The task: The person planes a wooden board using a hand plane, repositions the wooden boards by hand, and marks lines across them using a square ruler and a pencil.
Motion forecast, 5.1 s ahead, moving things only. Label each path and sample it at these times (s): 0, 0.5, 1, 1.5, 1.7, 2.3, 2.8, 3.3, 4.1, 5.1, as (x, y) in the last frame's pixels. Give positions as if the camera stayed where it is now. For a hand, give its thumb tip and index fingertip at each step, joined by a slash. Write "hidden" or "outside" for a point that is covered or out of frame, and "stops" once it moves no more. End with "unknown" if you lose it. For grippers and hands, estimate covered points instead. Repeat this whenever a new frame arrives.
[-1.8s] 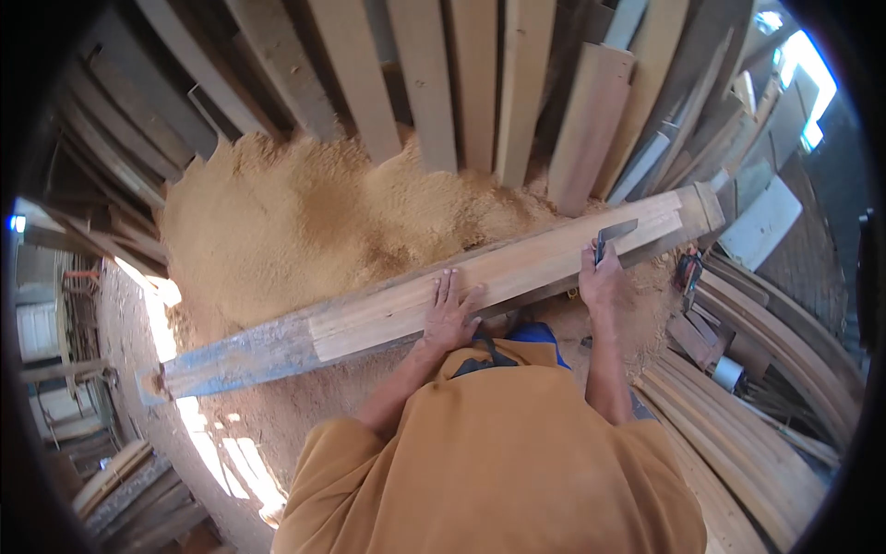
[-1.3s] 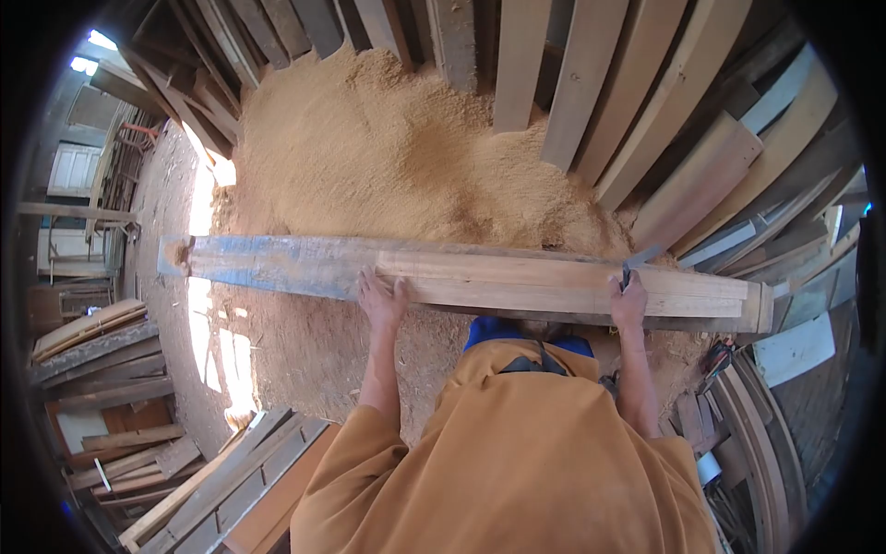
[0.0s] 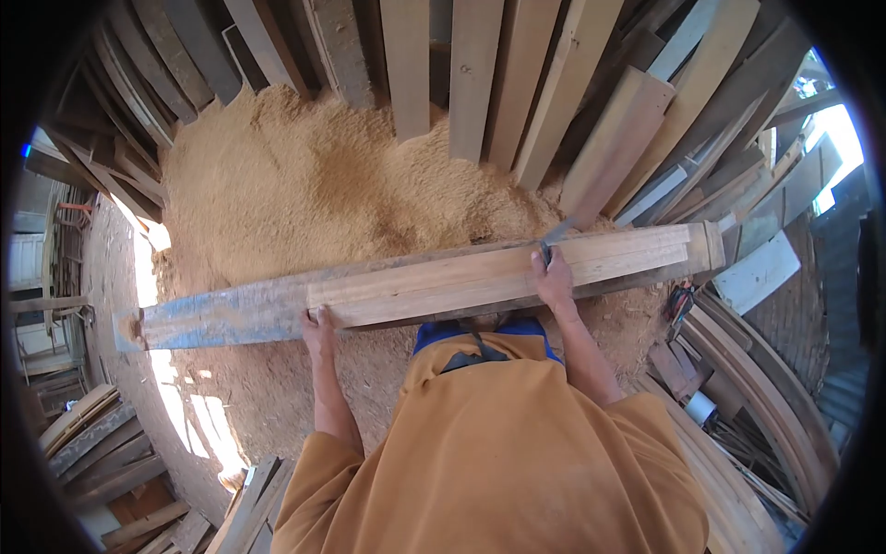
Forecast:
metal try square: (552, 237) (561, 240) (538, 251) (499, 258) (497, 254) (506, 250) (510, 247) stops
dark pencil: hidden hidden hidden hidden hidden (531, 306) (533, 307) (534, 307) (533, 307) (549, 307)
long pale wooden board: (485, 267) (514, 267) stops
long pale wooden board: (486, 289) (517, 287) stops
left hand: (322, 307)/(309, 304) (483, 311)/(502, 274) (501, 304)/(524, 281) (506, 315)/(500, 265) (502, 323)/(502, 269) (494, 317)/(516, 287) (500, 317)/(521, 285) stops
right hand: (536, 255)/(546, 252) (581, 262)/(575, 264) (549, 303)/(548, 304) (511, 311)/(509, 314) (506, 307)/(507, 312) (508, 302)/(511, 305) (513, 301)/(515, 305) (514, 301)/(516, 305) (514, 302)/(515, 304) (541, 299)/(537, 303)

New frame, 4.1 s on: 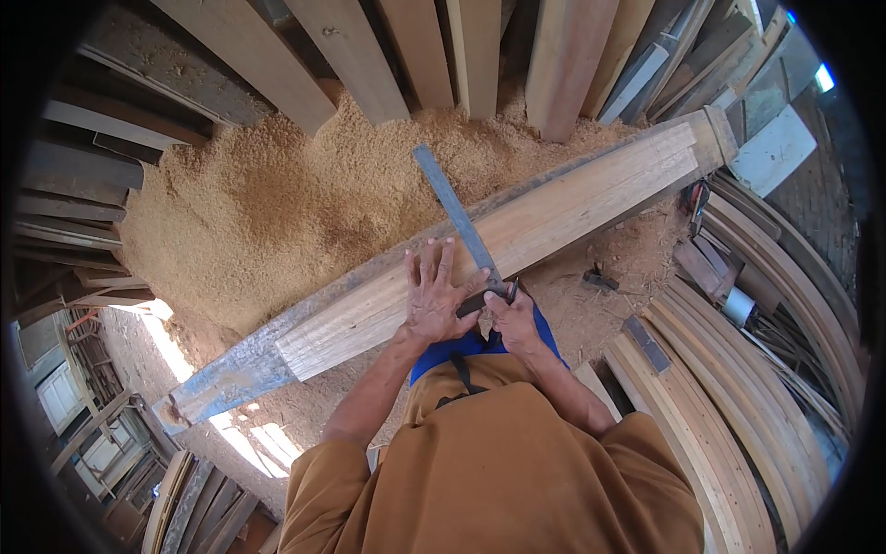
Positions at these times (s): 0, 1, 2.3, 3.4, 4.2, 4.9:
dark pencil: (512, 291) (530, 288) (531, 245) (505, 242) (527, 268) (504, 283)
right hand: (486, 292)/(490, 292) (517, 283)/(516, 284) (526, 241)/(526, 236) (498, 247)/(496, 230) (524, 270)/(528, 269) (495, 287)/(495, 299)

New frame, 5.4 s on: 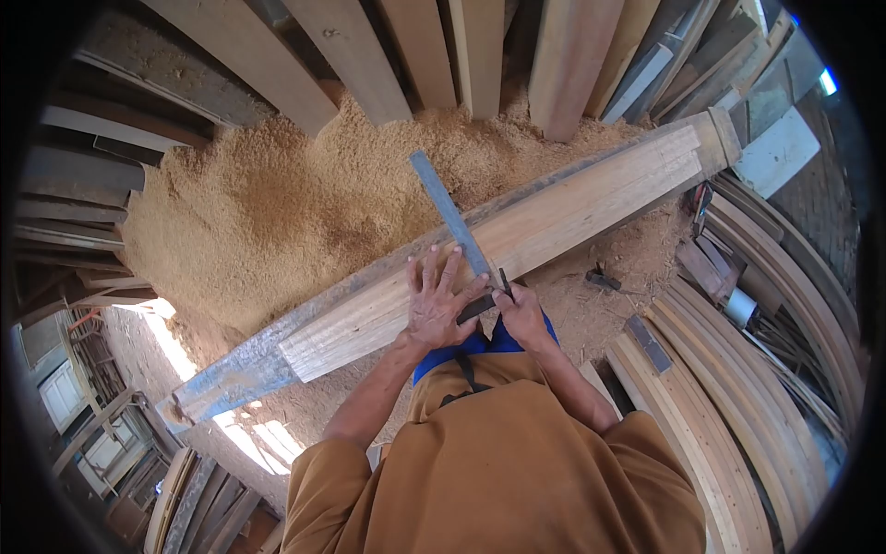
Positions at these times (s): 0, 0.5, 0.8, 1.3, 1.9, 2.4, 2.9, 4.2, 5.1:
metal try square: (460, 230) (459, 230) (460, 229) (459, 228) (459, 227) (461, 228) (478, 218) stops
dark pencil: (507, 285) (506, 286) (528, 277) (508, 258) (500, 256) (534, 274) (533, 276) (533, 273) (534, 259)
right hand: (498, 292)/(498, 305) (497, 293)/(497, 301) (521, 280)/(523, 285) (505, 262)/(505, 246) (495, 263)/(492, 248) (521, 275)/(523, 270) (520, 282)/(519, 288) (525, 279)/(522, 284) (529, 260)/(525, 249)

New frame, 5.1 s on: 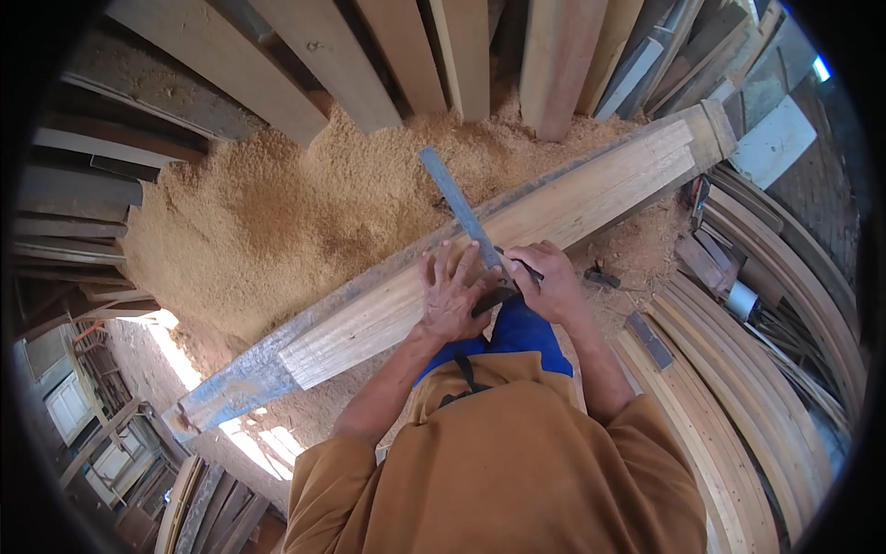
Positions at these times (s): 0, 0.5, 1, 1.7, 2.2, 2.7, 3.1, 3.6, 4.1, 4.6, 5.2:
metal try square: (471, 223) (473, 222) (475, 221) (475, 220) (475, 220) (475, 223) (593, 222) (644, 216) (713, 243) (673, 130) (622, 115)
dark pencil: (522, 265) (544, 263) (548, 260) (517, 240) (531, 268) (525, 285) (602, 280) (646, 272) (704, 252) (676, 135) (630, 130)
long pale wooden board: (503, 249) (503, 249) (503, 249) (503, 249) (503, 249) (503, 249) (503, 249) (503, 249) (503, 249) (521, 249) (515, 256)
left hand: (486, 313)/(498, 273) (487, 315)/(501, 272) (489, 314)/(505, 269) (492, 309)/(505, 270) (492, 310)/(505, 270) (492, 313)/(503, 269) (487, 293)/(472, 257) (417, 289)/(379, 260) (400, 293)/(376, 270) (420, 278)/(389, 262) (479, 252)/(447, 230)
right hand: (517, 265)/(513, 255) (536, 259)/(535, 259) (540, 255)/(541, 256) (514, 246)/(511, 229) (526, 267)/(525, 261) (518, 283)/(520, 287) (599, 261)/(590, 264) (655, 254)/(647, 247) (736, 246)/(715, 223) (655, 132)/(668, 138) (615, 137)/(628, 138)

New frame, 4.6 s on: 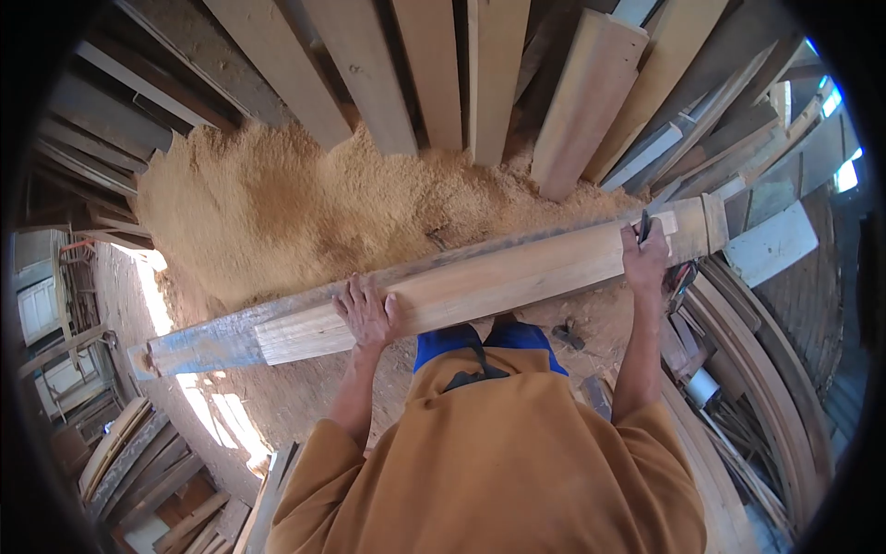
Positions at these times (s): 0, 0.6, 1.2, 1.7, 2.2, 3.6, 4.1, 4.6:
metal try square: (644, 226) (606, 200) (692, 207) (715, 228) (687, 230) stops
dark pencil: (647, 230) (611, 215) (694, 223) hidden hidden (647, 173) (424, 168) (411, 276)
long pale wooden board: (485, 273) (477, 273) (513, 260) (517, 259) (486, 268) (398, 75) (191, 279) (344, 299)
long pale wooden board: (489, 295) (483, 299) (505, 291) (489, 295) (443, 291) stops
left hand: (392, 298)/(369, 277) (446, 290)/(425, 264) (544, 275)/(532, 237) (543, 274)/(532, 235) (516, 276)/(497, 240) (414, 127)/(334, 75) (166, 336)/(162, 301) (307, 314)/(312, 307)
right hand: (627, 224)/(639, 231) (595, 218)/(607, 222) (684, 210)/(686, 217) (696, 222)/(703, 230) (667, 233)/(668, 239) (652, 154)/(633, 152) (397, 206)/(404, 153) (415, 318)/(391, 265)

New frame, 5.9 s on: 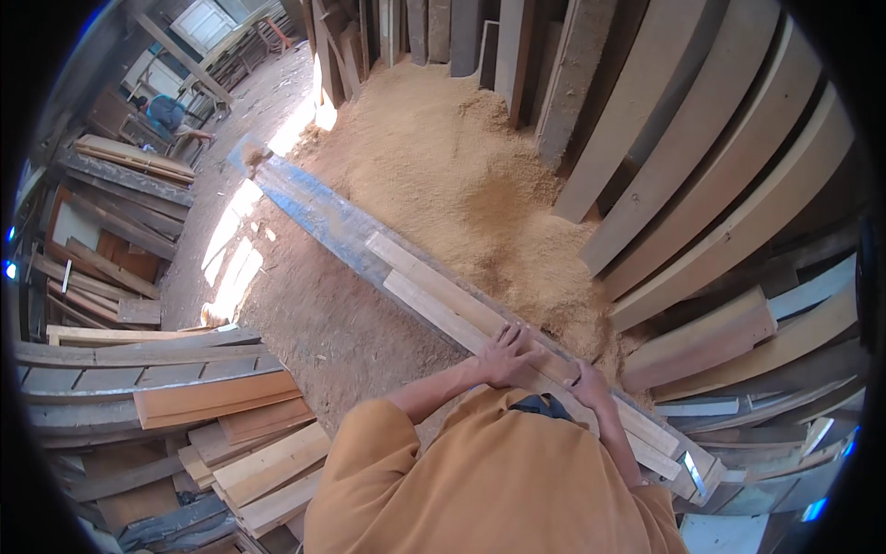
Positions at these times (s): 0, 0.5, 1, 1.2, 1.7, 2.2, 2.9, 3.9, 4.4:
dark pencil: (574, 379) hidden hidden hidden hidden hidden (636, 418) hidden hidden
long pale wooden board: (515, 341) (509, 341) (503, 338) (506, 337) (506, 335) (506, 339) (539, 378) stops
left hand: (516, 374)/(541, 348) (515, 349)/(518, 315) (388, 255)/(362, 239) (388, 250)/(364, 238) (389, 251)/(368, 240) (398, 259)/(375, 247) (512, 333)/(519, 296) (552, 412)/(593, 396) (586, 426)/(621, 409)
right hand: (570, 382)/(583, 364) (657, 444)/(673, 446) (643, 431)/(660, 428) (629, 424)/(652, 415) (613, 421)/(637, 407) (610, 422)/(634, 404) (615, 416)/(639, 408) (699, 464)/(691, 468) (693, 454)/(686, 458)

